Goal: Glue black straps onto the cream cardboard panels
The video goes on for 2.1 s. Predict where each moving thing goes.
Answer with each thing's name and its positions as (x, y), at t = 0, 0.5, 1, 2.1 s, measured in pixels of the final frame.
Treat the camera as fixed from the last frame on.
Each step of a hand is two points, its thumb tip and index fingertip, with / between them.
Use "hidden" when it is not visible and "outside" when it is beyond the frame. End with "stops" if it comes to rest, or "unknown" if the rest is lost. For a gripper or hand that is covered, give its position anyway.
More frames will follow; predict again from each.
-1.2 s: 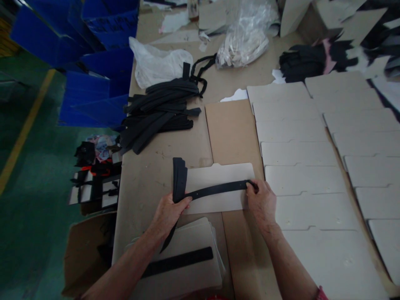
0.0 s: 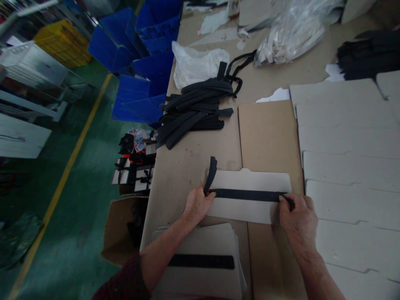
bunch of black straps: (210, 179) (209, 178) (220, 181) (197, 179)
right hand: (282, 198)/(283, 196) (282, 199)/(281, 195) (274, 194)/(278, 193) (279, 198)/(284, 202)

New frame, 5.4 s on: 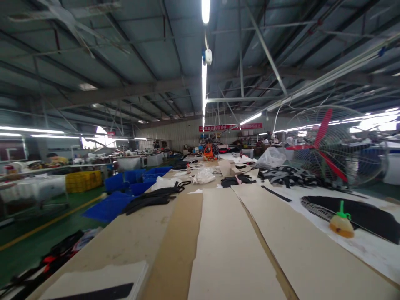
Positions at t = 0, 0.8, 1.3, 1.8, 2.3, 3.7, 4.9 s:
bunch of black straps: hidden outside outside outside outside (190, 277) (199, 280)
cream cardboard panel: outside outside outside (238, 297) (236, 291) stops

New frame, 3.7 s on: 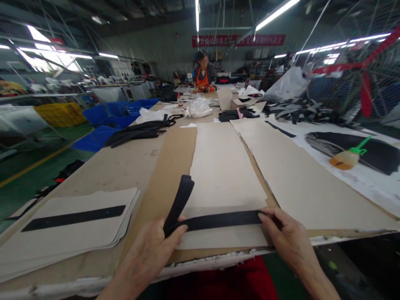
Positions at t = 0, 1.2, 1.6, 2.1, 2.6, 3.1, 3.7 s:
bunch of black straps: (177, 207) (188, 205) (192, 204) (194, 213) (195, 208) (194, 210) (197, 225)
black strap: (220, 220) (223, 212) (224, 211) (226, 215) (227, 213) stops
cream cardboard panel: (223, 223) (223, 223) (223, 223) (223, 223) (223, 223) (223, 223) (225, 213)
left hand: (184, 224)/(182, 222) (188, 212)/(185, 209) (188, 212)/(186, 210) (186, 220)/(191, 221) (184, 216)/(189, 215) (187, 215)/(189, 215) (185, 223)/(198, 216)
right hand: (263, 215)/(260, 213) (264, 209)/(259, 204) (263, 208)/(259, 204) (261, 211)/(259, 207) (264, 218)/(257, 210) (264, 218)/(256, 210) (270, 226)/(254, 212)

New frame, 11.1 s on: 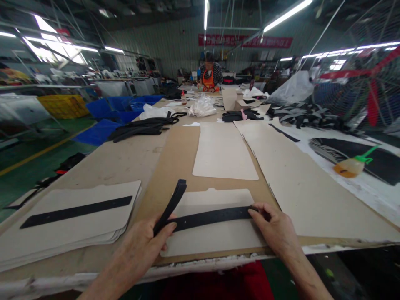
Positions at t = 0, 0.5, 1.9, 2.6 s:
bunch of black straps: (169, 208) (177, 211) (182, 205) (182, 205)
left hand: (175, 221)/(174, 220) (177, 218)/(180, 214) (178, 210)/(177, 212) (177, 210)/(178, 211)

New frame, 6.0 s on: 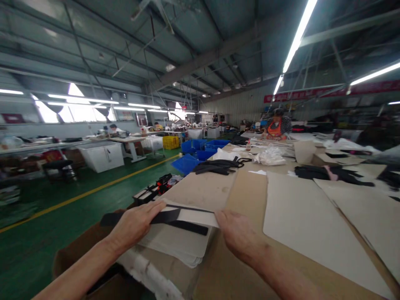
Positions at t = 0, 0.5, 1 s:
bunch of black straps: (156, 217) (197, 204) (276, 223)
black strap: (189, 208) (194, 221) hidden
cream cardboard panel: (189, 215) (194, 228) (194, 228)
left hand: (141, 221)/(162, 208) (203, 209)/(197, 217) (268, 238)/(268, 227)
right hand: (225, 225)/(215, 224) (299, 221)/(297, 228) (338, 260)/(339, 262)

